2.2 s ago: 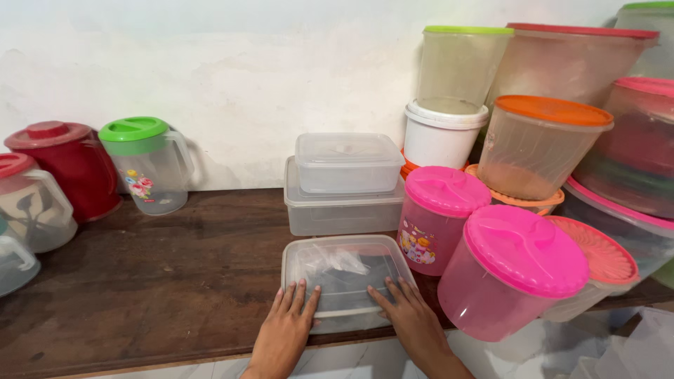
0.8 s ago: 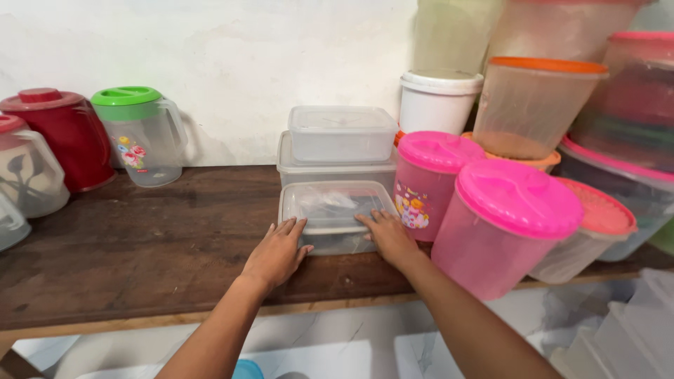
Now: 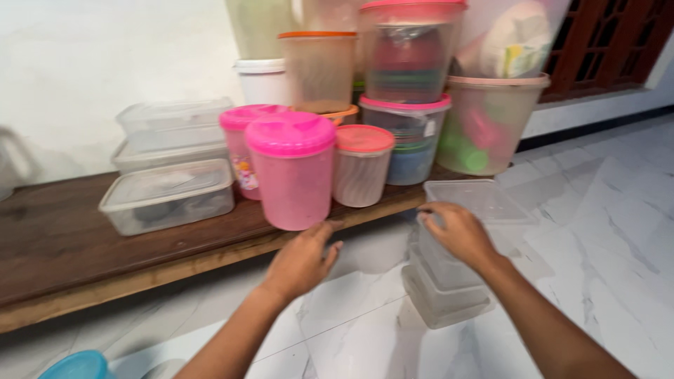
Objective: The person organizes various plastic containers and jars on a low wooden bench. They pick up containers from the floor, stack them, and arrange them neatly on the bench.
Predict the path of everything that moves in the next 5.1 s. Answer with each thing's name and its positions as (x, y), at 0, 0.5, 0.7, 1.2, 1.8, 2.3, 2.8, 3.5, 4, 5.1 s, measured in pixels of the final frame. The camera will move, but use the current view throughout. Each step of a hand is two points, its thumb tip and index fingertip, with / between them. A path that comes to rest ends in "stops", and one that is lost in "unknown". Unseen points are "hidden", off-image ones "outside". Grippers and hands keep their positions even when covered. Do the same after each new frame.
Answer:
clear square lidded box: (476, 214) (476, 214) (449, 218) (468, 199) (382, 106) (151, 106) (127, 69) (172, 96) (190, 105) (182, 89)
left hand: (339, 244)/(339, 223) (452, 234)/(435, 211) (464, 225)/(441, 207) (483, 213)/(472, 185) (342, 122)/(326, 84) (25, 99)/(10, 68) (23, 46)/(16, 25) (122, 89)/(119, 78) (161, 97)/(153, 96) (271, 34)/(270, 32)
right hand: (423, 217)/(424, 209) (516, 215)/(519, 204) (517, 217)/(512, 209) (548, 197)/(541, 187) (470, 87)/(464, 69) (185, 79)/(202, 62) (155, 41)/(161, 38) (192, 75)/(204, 81) (213, 93)/(218, 94) (328, 48)/(332, 57)

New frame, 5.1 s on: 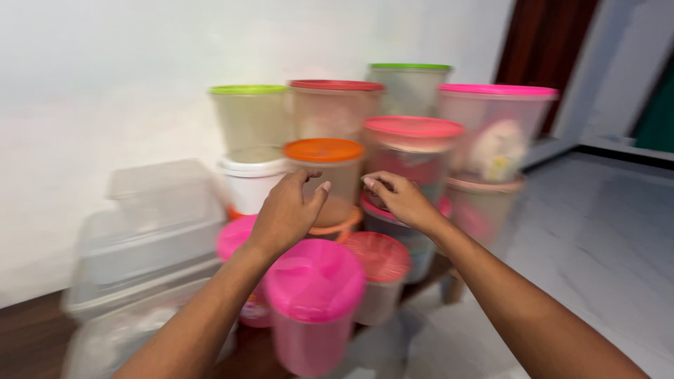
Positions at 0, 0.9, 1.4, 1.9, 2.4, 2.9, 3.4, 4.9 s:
clear square lidded box: hidden (479, 330) (492, 319) (536, 248) (301, 217) (113, 168) (128, 161) hidden
left hand: (325, 185)/(315, 173) (453, 334)/(436, 317) (469, 332)/(435, 307) (481, 262)/(446, 235) (265, 220)/(229, 202) (80, 162)/(43, 160) (106, 152)/(77, 154) (459, 292)/(436, 277)
right hand: (369, 182)/(366, 183) (499, 328)/(498, 321) (520, 320)/(515, 315) (597, 236)/(559, 239) (393, 192)/(383, 191) (208, 151)/(221, 149) (191, 144)/(206, 143) (497, 275)/(489, 275)

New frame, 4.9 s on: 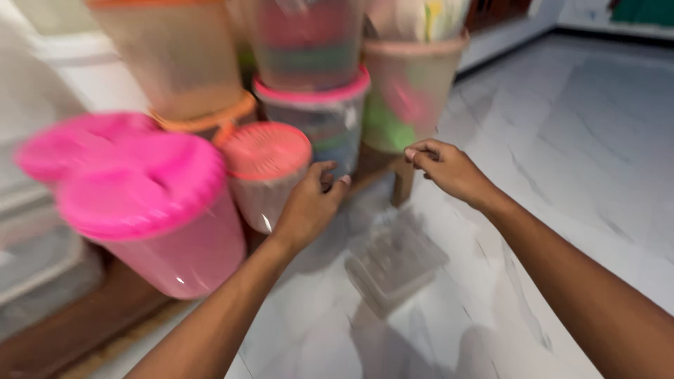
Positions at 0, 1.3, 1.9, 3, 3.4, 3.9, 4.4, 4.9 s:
clear square lidded box: (397, 258) (434, 189) outside outside outside outside stops
left hand: (347, 178)/(331, 163) (408, 230)/(391, 212) outside outside outside outside (266, 75)/(262, 68) (379, 250)/(365, 247)
right hand: (411, 153)/(407, 156) (504, 192)/(495, 183) outside outside outside outside (346, 26)/(341, 44) (440, 224)/(435, 224)

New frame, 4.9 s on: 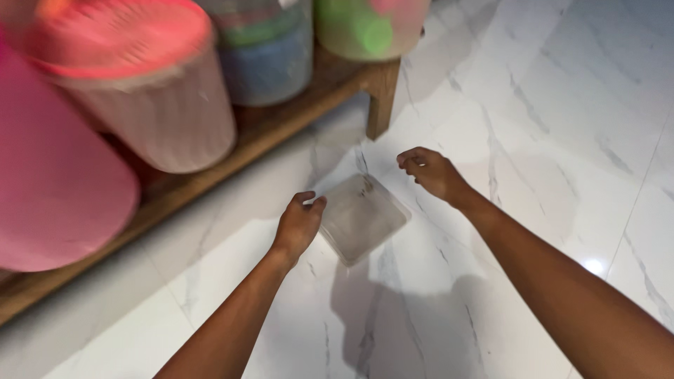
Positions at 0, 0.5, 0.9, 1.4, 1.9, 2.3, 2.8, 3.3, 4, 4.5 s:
stained translucent lidded box: (362, 218) (362, 218) (358, 214) (371, 180) hidden hidden hidden hidden hidden hidden
left hand: (322, 197)/(311, 193) (338, 248)/(319, 245) (332, 246)/(322, 233) (292, 231)/(287, 200) unknown
right hand: (403, 161)/(399, 161) (397, 215)/(401, 205) (409, 212)/(409, 204) (502, 174)/(477, 158) unknown

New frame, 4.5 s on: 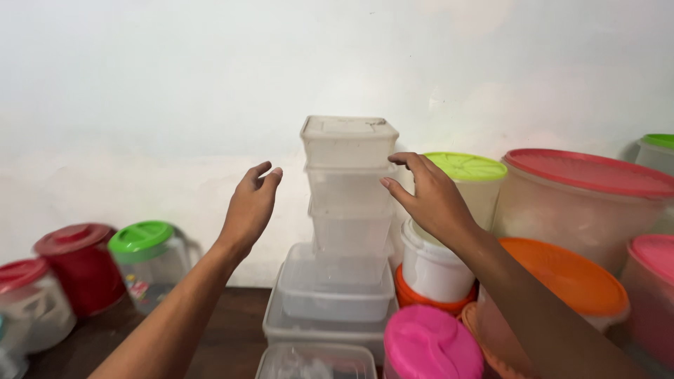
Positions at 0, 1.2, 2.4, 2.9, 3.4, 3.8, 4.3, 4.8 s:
left hand: (277, 171)/(266, 167) outside unknown
right hand: (385, 181)/(394, 158) outside unknown

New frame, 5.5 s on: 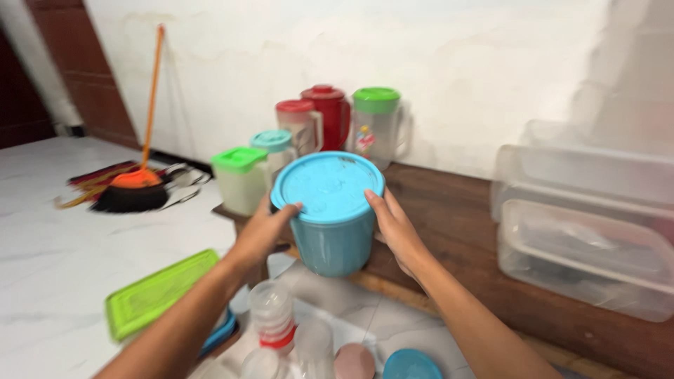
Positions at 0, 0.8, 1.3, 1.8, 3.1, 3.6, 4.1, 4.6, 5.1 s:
round blue lidded tub: (331, 211) (357, 218) (363, 220) (380, 192) (438, 137) (432, 129) (432, 129) hidden hidden
left hand: (299, 204)/(286, 190) (339, 204)/(304, 192) (342, 207)/(311, 196) (360, 197)/(336, 198) (428, 136)/(408, 150) (403, 140)/(387, 151) (189, 173)/(197, 181) outside unknown
right hand: (371, 191)/(375, 177) (401, 198)/(408, 194) (409, 201)/(414, 199) (419, 186)/(426, 188) (460, 135)/(471, 139) (443, 143)/(443, 165) (277, 169)/(277, 183) outside outside

